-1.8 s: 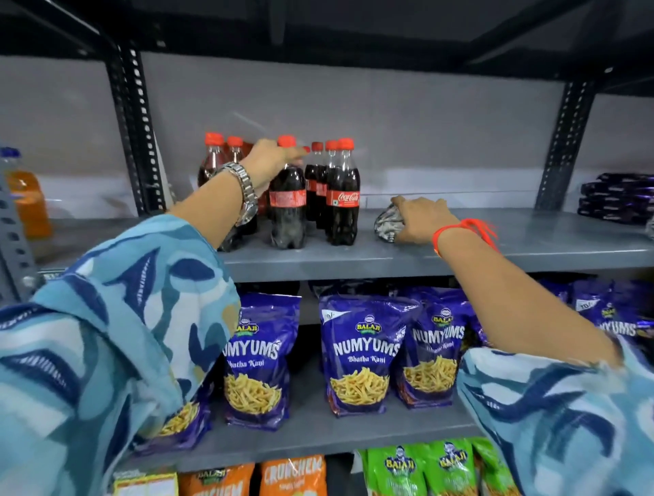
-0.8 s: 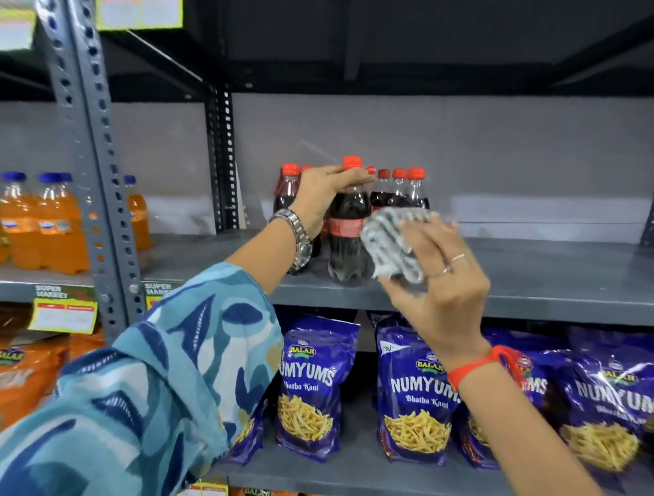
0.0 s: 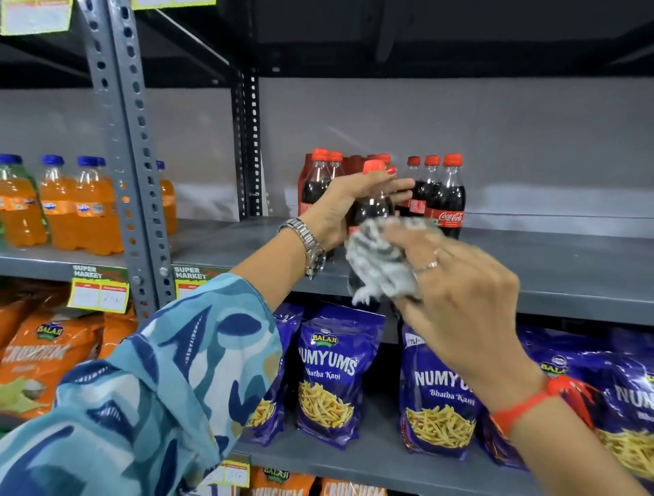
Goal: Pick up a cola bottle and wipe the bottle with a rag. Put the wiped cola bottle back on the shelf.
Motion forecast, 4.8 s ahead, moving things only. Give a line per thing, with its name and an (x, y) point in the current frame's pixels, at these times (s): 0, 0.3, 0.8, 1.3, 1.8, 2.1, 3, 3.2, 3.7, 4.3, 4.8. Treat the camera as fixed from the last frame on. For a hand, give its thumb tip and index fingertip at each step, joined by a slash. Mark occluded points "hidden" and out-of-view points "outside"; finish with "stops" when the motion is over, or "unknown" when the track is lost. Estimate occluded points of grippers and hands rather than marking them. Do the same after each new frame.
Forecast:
small Coca-Cola bottle with red cap: (371, 217) (390, 237) (387, 244) (366, 240) (367, 237) (366, 240) (389, 218) (391, 215) (389, 213) (383, 210) (383, 210)
grey and white checked rag: (382, 260) (374, 327) (378, 306) (393, 277) (393, 276) (394, 292) (387, 313) (408, 268) (421, 265) (418, 267) (386, 272)
left hand: (395, 179)/(403, 186) (408, 186)/(411, 185) (409, 188)/(409, 194) (377, 178)/(396, 193) (370, 167)/(402, 185) (367, 170)/(403, 189) (405, 149)/(418, 157) (424, 160)/(424, 154) (409, 164)/(410, 169) (392, 116)/(382, 105) (340, 160)/(335, 153)
right hand: (391, 280)/(395, 232) (393, 339)/(373, 312) (396, 327)/(368, 298) (399, 313)/(375, 262) (386, 305)/(379, 251) (381, 309)/(381, 259) (397, 326)/(375, 280) (413, 278)/(397, 241) (433, 279)/(416, 238) (421, 281)/(413, 241) (396, 287)/(381, 247)

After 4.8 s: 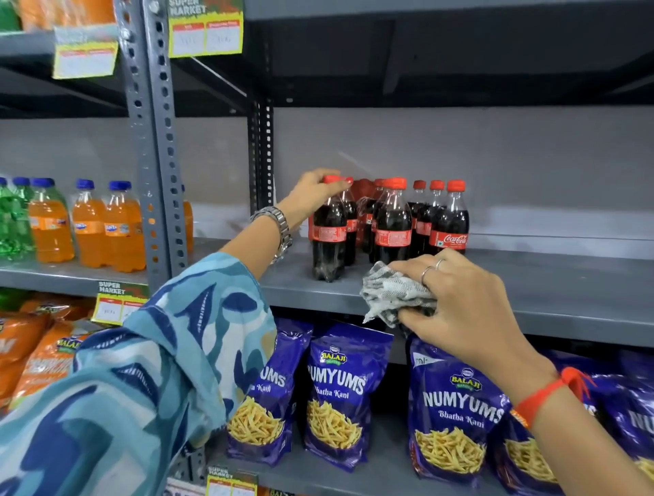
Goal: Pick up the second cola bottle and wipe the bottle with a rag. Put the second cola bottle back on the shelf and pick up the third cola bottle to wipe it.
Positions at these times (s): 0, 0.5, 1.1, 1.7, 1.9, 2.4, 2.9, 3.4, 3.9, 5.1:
small Coca-Cola bottle with red cap: (329, 232) (314, 235) (297, 244) (264, 260) (274, 263) (288, 265) (310, 279) (321, 243) (318, 223) (339, 227)
grey and white checked rag: (393, 292) (371, 258) (324, 309) (311, 363) (336, 294) (347, 326) (337, 364) (334, 346) (340, 265) (365, 280)
left hand: (350, 186)/(345, 179) (342, 195)/(336, 191) (332, 183)/(325, 180) (308, 180)/(319, 191) (314, 184)/(329, 196) (311, 182)/(340, 202) (324, 193)/(352, 214) (333, 176)/(339, 186) (332, 175)/(346, 183) (349, 179)/(365, 182)
right hand: (404, 307)/(389, 269) (380, 279)/(379, 230) (339, 329)/(310, 314) (339, 368)/(300, 335) (349, 303)/(332, 262) (366, 337)/(338, 293) (370, 366)/(329, 329) (360, 357)/(322, 328) (361, 271)/(336, 239) (384, 284)/(362, 255)

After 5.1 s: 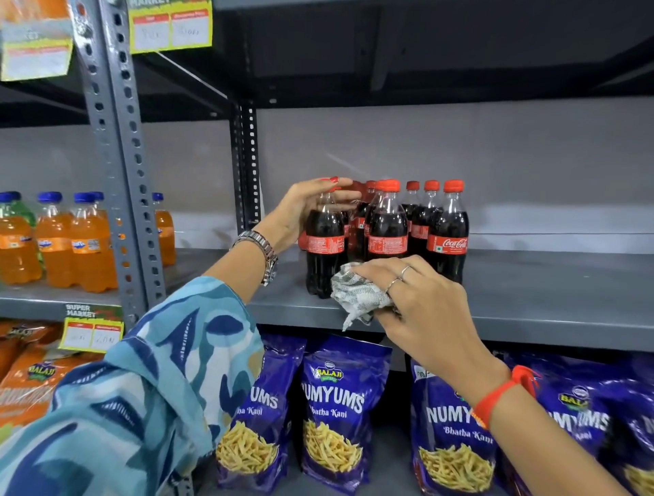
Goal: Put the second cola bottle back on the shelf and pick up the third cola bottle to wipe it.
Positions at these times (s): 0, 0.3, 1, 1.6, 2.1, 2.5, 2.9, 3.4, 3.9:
small Coca-Cola bottle with red cap: (387, 241) (387, 241) (393, 244) (392, 250) (398, 240) (390, 252) (370, 239) (381, 243) (388, 243)
small Coca-Cola bottle with red cap: (325, 243) (339, 236) stops
grey and white checked rag: (359, 295) (395, 287) (445, 291) (459, 294) (419, 286) (393, 320) (406, 344) (426, 325) (458, 271)
left hand: (338, 182)/(355, 185) (335, 158)/(333, 154) (412, 198)/(409, 189) (431, 194)/(415, 199) (434, 176)/(419, 197) (419, 176)/(403, 199) (384, 156)/(386, 169) (396, 162)/(405, 159) (410, 174)/(417, 169)
right hand: (380, 299)/(355, 266) (416, 297)/(392, 258) (463, 306)/(444, 261) (477, 310)/(464, 261) (445, 298)/(412, 259) (412, 325)/(372, 308) (429, 358)/(384, 321) (472, 335)/(406, 295) (496, 285)/(449, 238)

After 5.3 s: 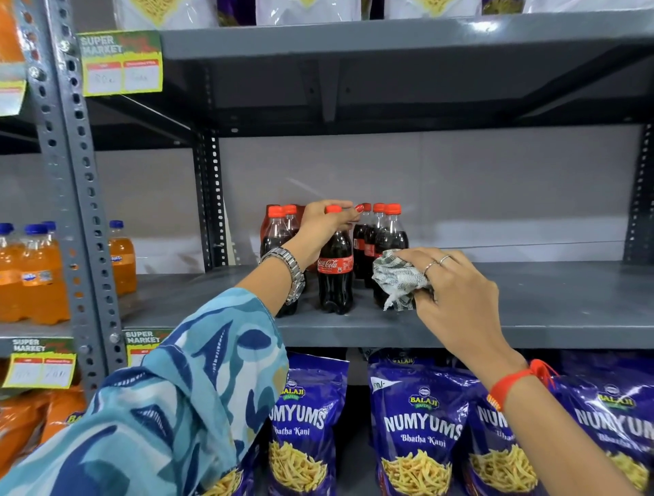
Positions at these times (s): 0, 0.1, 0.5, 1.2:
small Coca-Cola bottle with red cap: (275, 251) (275, 251) (275, 251) (275, 265)
grey and white checked rag: (399, 278) (406, 276) (448, 271) (438, 289)
left hand: (360, 215)/(352, 208) (364, 210)/(346, 196) (336, 175)/(324, 138) (291, 225)/(280, 215)
right hand: (428, 292)/(394, 255) (435, 290)/(403, 255) (473, 283)/(445, 251) (435, 254)/(431, 224)

